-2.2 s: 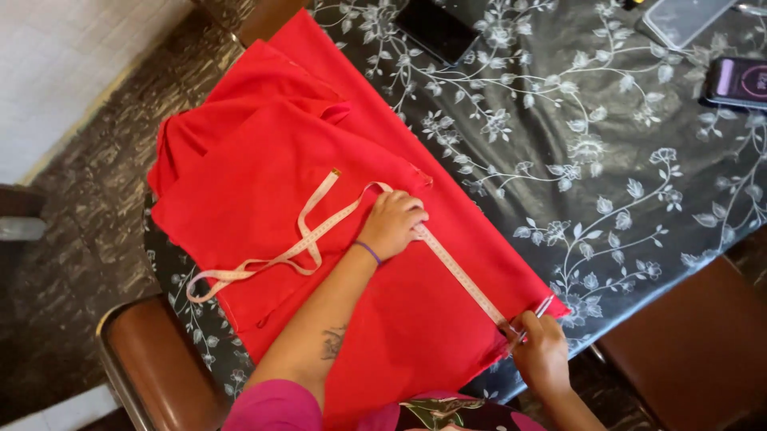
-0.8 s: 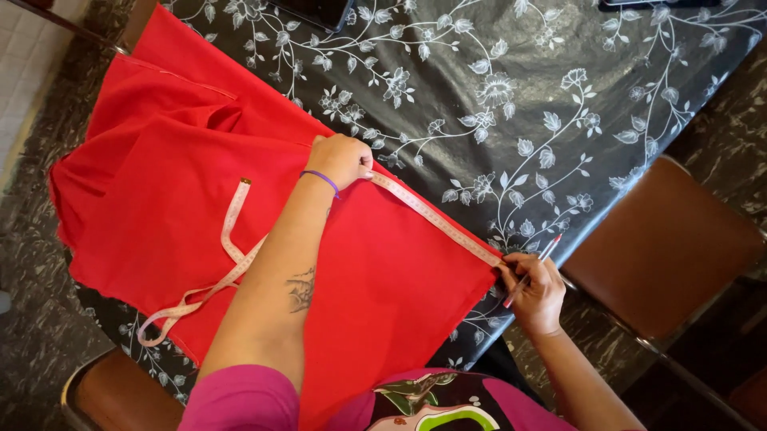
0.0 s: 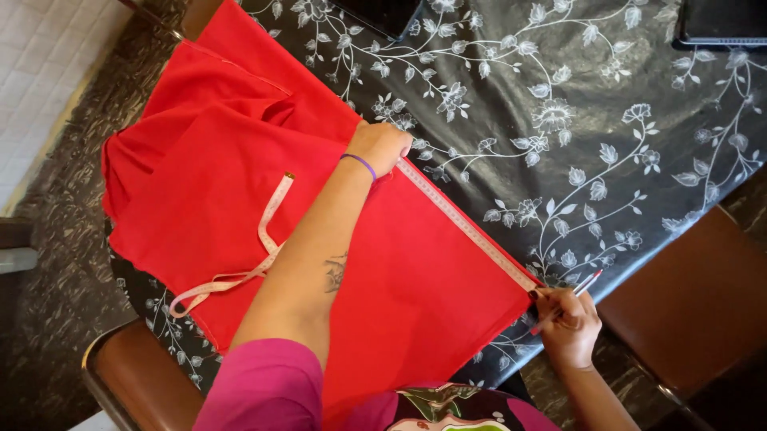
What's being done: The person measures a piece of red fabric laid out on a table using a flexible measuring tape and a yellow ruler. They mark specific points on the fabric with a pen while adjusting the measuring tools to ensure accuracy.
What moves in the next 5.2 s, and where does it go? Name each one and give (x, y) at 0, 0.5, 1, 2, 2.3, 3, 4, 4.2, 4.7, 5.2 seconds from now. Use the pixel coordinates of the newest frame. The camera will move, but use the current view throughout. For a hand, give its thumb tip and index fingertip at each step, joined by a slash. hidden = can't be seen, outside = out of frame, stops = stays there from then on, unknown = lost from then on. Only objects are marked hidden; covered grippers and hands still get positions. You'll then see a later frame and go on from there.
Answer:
pale pink measuring tape: (261, 268) (272, 258) (278, 255) (276, 256) (275, 254) (272, 253) (274, 255) (265, 259) (263, 311) (215, 352)
red-tipped pen: (567, 300) (566, 294) (433, 199) (429, 200) (429, 202) (434, 193) (451, 188) (440, 220) (475, 351) (516, 345)
left hand: (381, 158)/(394, 160) (385, 151)/(399, 160) (420, 136)/(404, 152) (407, 146)/(408, 156) (401, 147)/(405, 157) (404, 146)/(400, 158) (411, 150)/(404, 160) (387, 195)/(381, 207) (321, 394)/(322, 396) outside
right hand: (544, 293)/(545, 299) (547, 289)/(542, 296) (418, 194)/(406, 190) (410, 184)/(411, 184) (406, 187)/(407, 187) (415, 172)/(418, 174) (422, 168)/(425, 170) (415, 215)/(423, 204) (455, 354)/(467, 359) (492, 347)/(503, 346)

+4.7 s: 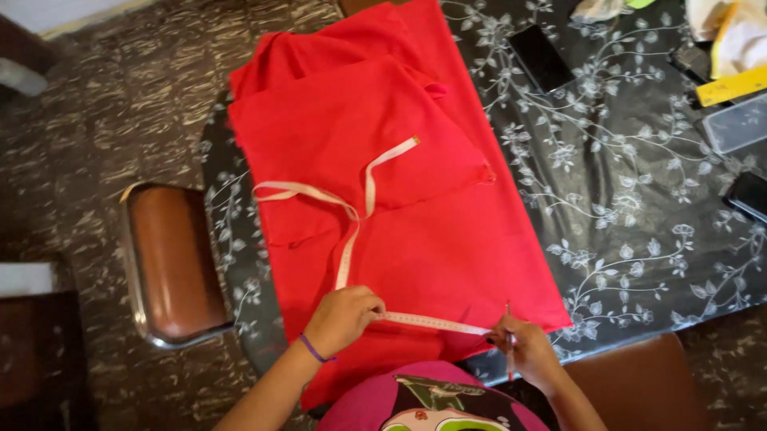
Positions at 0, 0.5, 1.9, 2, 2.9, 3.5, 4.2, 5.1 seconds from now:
pale pink measuring tape: (354, 227) (284, 242) (298, 215) (290, 219) (297, 222) (296, 222) (320, 200) (328, 190)
red-tipped pen: (509, 341) (539, 352) hidden hidden (413, 355) (412, 359) stops
left hand: (380, 314)/(380, 316) (317, 340)/(309, 342) (362, 310)/(366, 313) (399, 327)/(402, 343) (395, 338)/(392, 328) (405, 289)/(399, 294) (342, 214)/(332, 217) (336, 217)/(331, 220)
right hand: (490, 338)/(499, 345) (516, 348)/(527, 350) (418, 349)/(431, 350) (407, 343)/(423, 344) (404, 364)/(410, 355) (401, 357)/(408, 356) (391, 356)/(410, 365) (390, 355)/(409, 365)

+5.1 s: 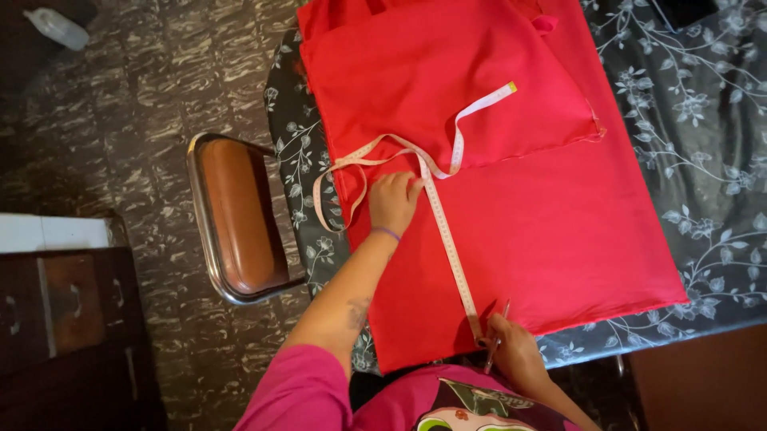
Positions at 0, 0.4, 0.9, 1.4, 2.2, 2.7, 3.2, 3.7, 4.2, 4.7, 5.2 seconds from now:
pale pink measuring tape: (407, 148) (410, 147) (406, 151) (409, 150) (408, 149) (408, 148) (407, 148) (410, 150) (404, 152) (389, 166) (348, 186)
red-tipped pen: (496, 336) (499, 337) (497, 301) (467, 224) (459, 226) (446, 235) (444, 235) (463, 238) (487, 348) (440, 362) (441, 365)
left hand: (422, 178)/(412, 182) (447, 247)/(427, 184) (441, 238)/(425, 181) (440, 237)/(426, 178) (433, 238)/(427, 176) (422, 210)/(428, 177) (419, 207)/(427, 178) (441, 237)/(427, 180) (438, 243)/(444, 199) (399, 310)/(402, 297) (359, 240)/(343, 249)
right hand: (474, 327)/(494, 338) (487, 340)/(492, 340) (489, 276)/(483, 268) (447, 204)/(449, 201) (448, 206)/(447, 204) (434, 215)/(434, 218) (435, 214)/(434, 217) (451, 212)/(452, 212) (476, 337)/(477, 337) (436, 355)/(429, 356) (424, 350)/(434, 352)

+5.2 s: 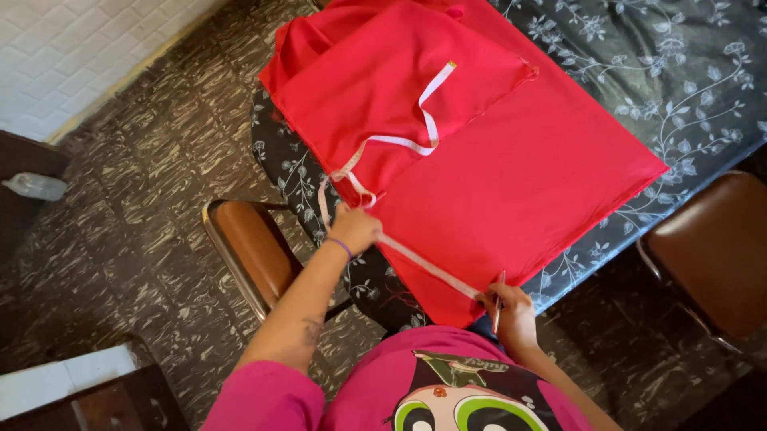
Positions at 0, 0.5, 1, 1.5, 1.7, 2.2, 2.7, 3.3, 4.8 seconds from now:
pale pink measuring tape: (356, 183) (354, 162) (353, 160) (359, 157) (366, 145) (361, 147) (352, 160) (358, 157) (345, 160)
red-tipped pen: (499, 303) (502, 304) (491, 312) (486, 317) (488, 315) (490, 314) (489, 313) (491, 314) (437, 232)
left hand: (381, 228)/(371, 242) (388, 212)/(386, 213) (387, 211)/(379, 210) (385, 190)/(381, 196) (371, 170)/(360, 181) (368, 180)/(368, 178) (398, 232)/(376, 203) (399, 229)/(383, 198) (396, 221)/(372, 187)
right hand: (478, 297)/(487, 295) (482, 300)/(491, 295) (470, 310)/(482, 305) (467, 314)/(478, 311) (467, 314)/(480, 312) (469, 311)/(481, 313) (467, 314)/(479, 313) (468, 315)/(478, 307) (419, 225)/(416, 220)

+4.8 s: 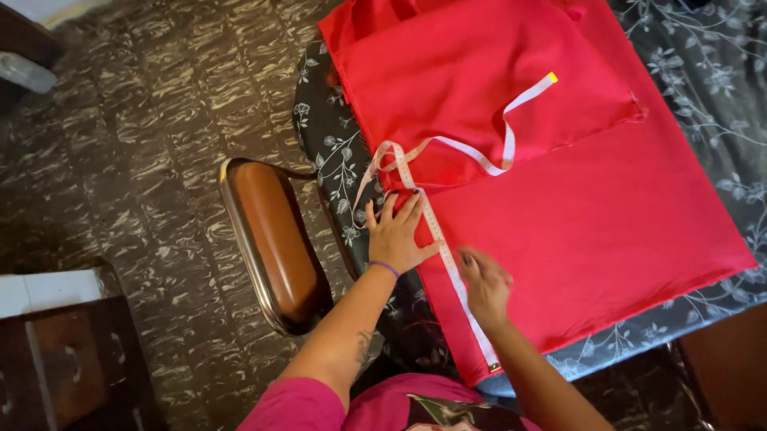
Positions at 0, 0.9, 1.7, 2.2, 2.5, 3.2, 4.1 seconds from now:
pale pink measuring tape: (400, 159) (400, 160) (400, 160) (400, 160) (400, 159) (442, 188) (675, 266)
red-tipped pen: (485, 269) (458, 248) (449, 251) (445, 257) (451, 259) (602, 348) outside
left hand: (440, 244)/(422, 197) (441, 242)/(421, 196) (421, 235)/(423, 195) (417, 228)/(424, 196) (437, 247)/(422, 198) (471, 293)/(459, 256) (645, 228)/(648, 217)
right hand: (467, 257)/(463, 249) (443, 227)/(445, 227) (432, 233)/(433, 233) (429, 238)/(430, 237) (435, 241)/(434, 238) (591, 347)/(597, 359) outside

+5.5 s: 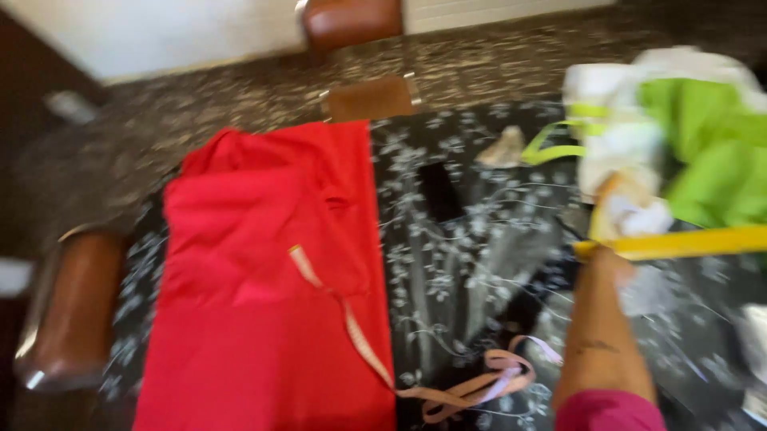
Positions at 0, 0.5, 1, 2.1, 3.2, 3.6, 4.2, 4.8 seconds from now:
red-tipped pen: hidden hidden hidden (401, 418) (441, 348) (450, 349) (455, 353) (451, 335)
long yellow ruler: (683, 243) hidden hidden outside (266, 358) (249, 357) (251, 352) (249, 350)

